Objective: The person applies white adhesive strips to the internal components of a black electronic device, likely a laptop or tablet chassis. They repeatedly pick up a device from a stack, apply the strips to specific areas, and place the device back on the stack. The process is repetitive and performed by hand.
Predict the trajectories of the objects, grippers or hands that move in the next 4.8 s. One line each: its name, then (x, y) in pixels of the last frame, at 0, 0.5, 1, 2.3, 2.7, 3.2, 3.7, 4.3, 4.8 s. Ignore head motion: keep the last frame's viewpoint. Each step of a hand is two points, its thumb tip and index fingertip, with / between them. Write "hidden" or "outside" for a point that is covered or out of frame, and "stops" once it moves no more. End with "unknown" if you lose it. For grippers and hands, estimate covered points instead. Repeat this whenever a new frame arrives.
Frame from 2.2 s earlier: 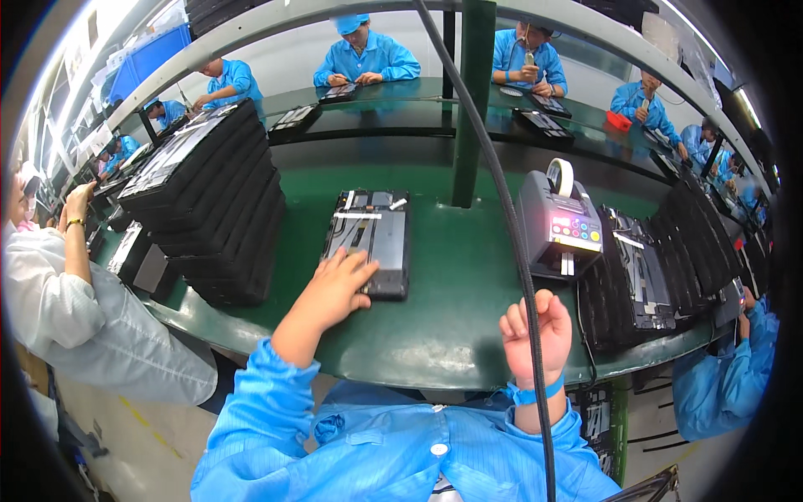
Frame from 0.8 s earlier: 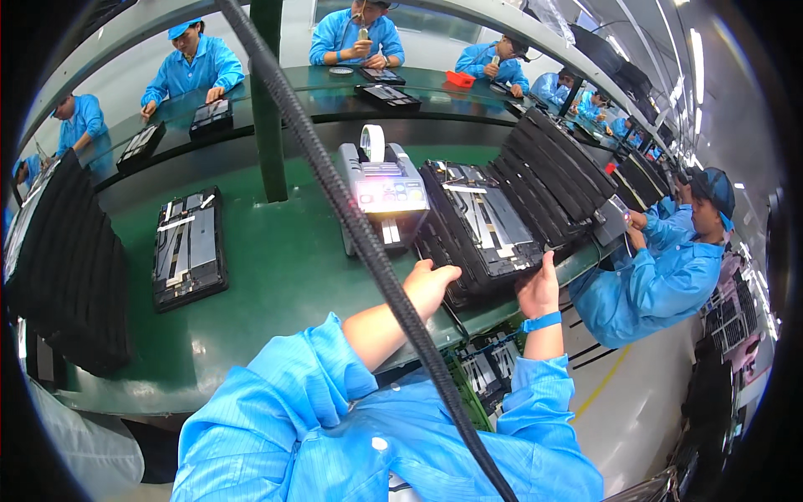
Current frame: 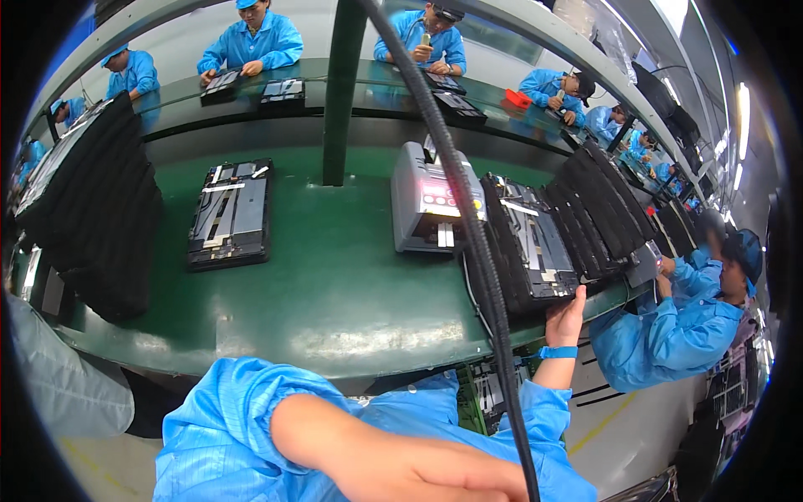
black braided cable: (482, 251) (499, 266) (530, 277) (584, 282) (570, 278) (556, 287) (554, 295) (439, 249) (394, 274)
left hand: outside (500, 381)/(471, 421) (570, 339)/(569, 345) (595, 284)/(593, 308) (582, 293)/(578, 311) (584, 302)/(596, 317) (584, 308)/(589, 328) (488, 381)/(494, 380) (416, 394)/(454, 410)
right hand: (584, 286)/(567, 271) (584, 287)/(566, 274) (586, 287)/(568, 272) outside (675, 396)/(660, 367) unknown

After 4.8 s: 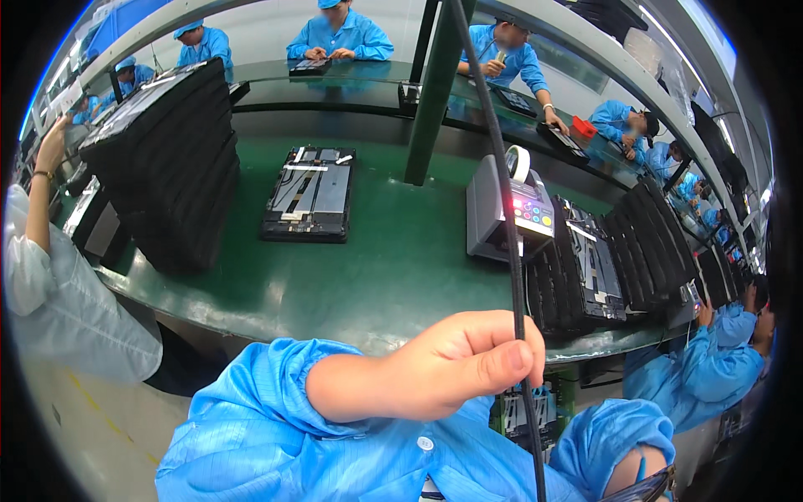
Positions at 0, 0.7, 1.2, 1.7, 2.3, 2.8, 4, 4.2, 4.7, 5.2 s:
black braided cable: (514, 251) (436, 265) stops
black tablet chassis: (593, 264) (593, 264) (588, 265) (598, 278) (644, 262) (445, 270) (433, 274) stops
stack of black tablet chassis: (571, 276) (571, 276) (568, 278) (576, 290) (605, 257) (433, 280) (423, 286) stops
left hand: (518, 351)/(528, 384) (503, 302)/(507, 332) (562, 300)/(539, 288) (546, 293)/(540, 292) (557, 344)/(543, 265) (370, 342)/(363, 298) unknown

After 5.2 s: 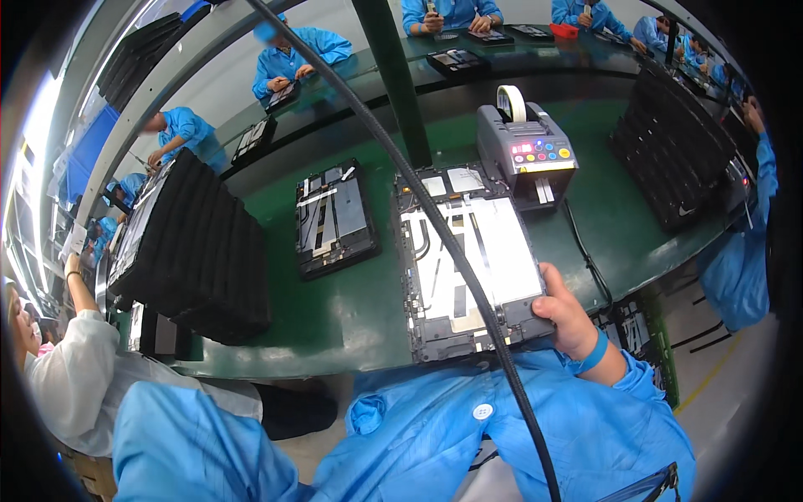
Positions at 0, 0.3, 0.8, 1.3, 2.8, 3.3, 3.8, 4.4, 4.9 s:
white adhesive strip: hidden (541, 193) (541, 187) (453, 302) (407, 172) (418, 204) (432, 196) (426, 191) (422, 189)
white adhesive strip: hidden (550, 191) (548, 186) (463, 299) (408, 149) (408, 166) (418, 169) (420, 146) (420, 155)
left hand: (109, 482)/(113, 429) (173, 458)/(199, 425) (366, 307)/(363, 284) (467, 315)/(456, 294) (424, 243)/(421, 212) (427, 245)/(425, 211) (427, 244)/(425, 214) (426, 242)/(424, 212) (423, 238)/(424, 208)
right hand: (535, 301)/(522, 274) (532, 293)/(524, 276) (540, 189)/(533, 205) (480, 311)/(475, 306) (434, 197)/(425, 174) (427, 204)/(427, 188) (428, 190)/(443, 195) (436, 187)/(430, 174) (431, 196)/(429, 179)

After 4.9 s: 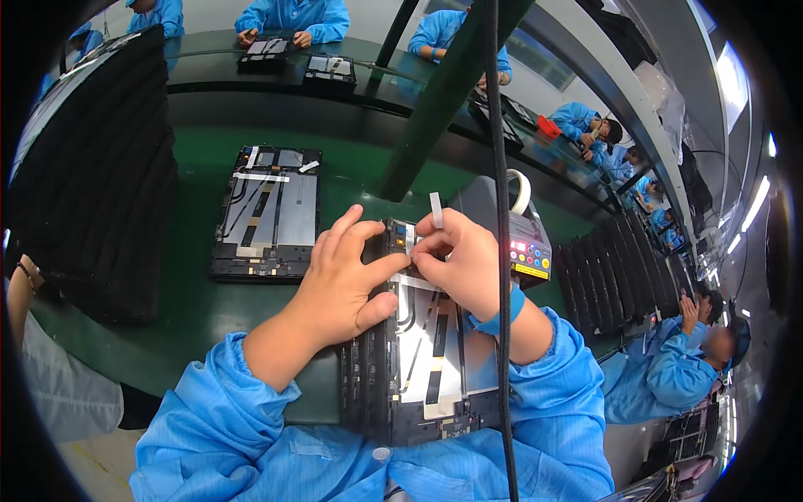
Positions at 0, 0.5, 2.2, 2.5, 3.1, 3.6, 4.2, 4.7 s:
black tablet chassis: (439, 339) (439, 339) (439, 339) (439, 339) (439, 339) (439, 339) (406, 360) (413, 360)
white adhesive strip: (410, 241) (410, 241) hidden hidden hidden hidden hidden (354, 226)
white adhesive strip: (437, 210) (434, 253) (479, 311) (506, 289) (465, 282) (453, 283) (441, 284) (462, 253)
left hand: (404, 304)/(400, 261) (392, 300)/(407, 266) (434, 322)/(472, 278) (430, 325)/(459, 294) (431, 320)/(453, 291) (451, 301)/(439, 293) (439, 284)/(432, 242) (349, 351)/(309, 256)
right hand: (417, 254)/(421, 234) (432, 289)/(428, 263) (458, 367)/(468, 323) (486, 336)/(506, 297) (480, 313)/(483, 295) (459, 290)/(460, 296) (468, 294)/(462, 299) (504, 398)/(473, 309)

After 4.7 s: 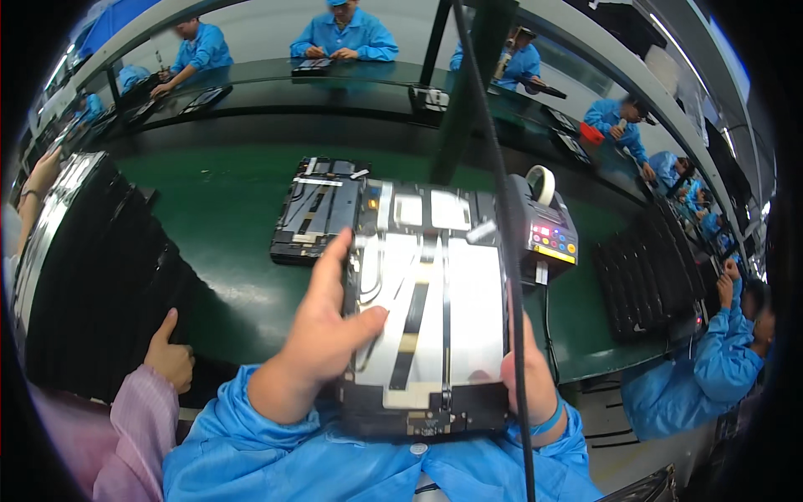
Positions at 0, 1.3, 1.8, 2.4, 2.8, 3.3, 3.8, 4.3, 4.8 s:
black tablet chassis: (427, 307) (322, 203) stops
white adhesive strip: (385, 207) (312, 156) stops
white adhesive strip: (482, 231) (361, 167) stops
white adhesive strip: (538, 272) (519, 283) (426, 327) (392, 260) (374, 224) (374, 227) (380, 215) (385, 220) (400, 225)
white adhesive strip: (545, 272) (528, 282) (432, 328) (433, 227) (387, 216) (381, 229) (392, 208) (397, 211) (406, 209)
left hand: (374, 302)/(348, 230) (372, 345)/(378, 318) (418, 341)/(414, 335) (385, 283)/(385, 258) (384, 281)/(387, 261) stops
right hand: (511, 349)/(493, 280) (516, 296)/(506, 309) (438, 335)/(436, 336) (424, 269)/(431, 252) (403, 246)/(394, 225) (396, 249)/(379, 227) (403, 248)/(398, 220) (402, 250)/(400, 224) (407, 254)/(412, 228)

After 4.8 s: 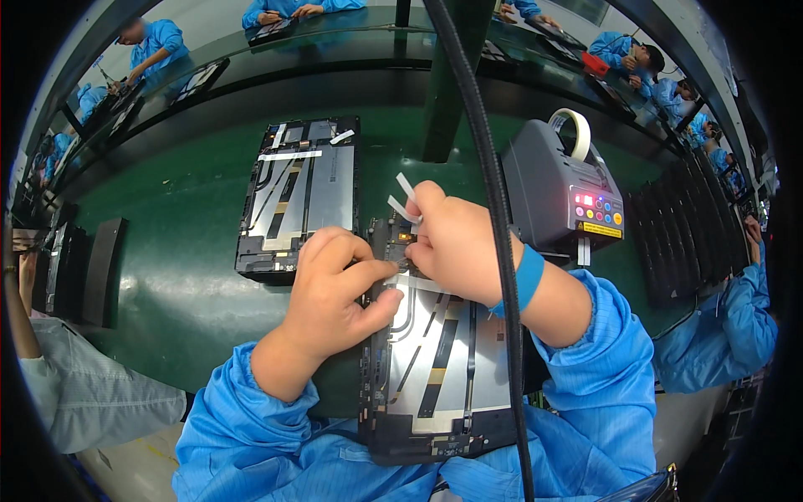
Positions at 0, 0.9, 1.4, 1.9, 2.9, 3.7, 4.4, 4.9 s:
white adhesive strip: (401, 210) (405, 215) (405, 210) (407, 209) (400, 261) (410, 263) (432, 220) (447, 279)
white adhesive strip: (406, 188) (415, 193) (418, 190) (420, 188) hidden (430, 203) (442, 171) (456, 238)
left hand: (390, 294)/(389, 271) (389, 298)/(391, 266) (390, 297)/(389, 274) (389, 298)/(387, 270) (392, 295)/(403, 263) stops
right hand: (416, 247)/(418, 212) (419, 253)/(422, 225) (417, 252)/(421, 220) (417, 249)/(424, 217) (418, 262)/(412, 253) (423, 249)/(427, 226) (429, 206)/(428, 212) (452, 261)/(444, 257)

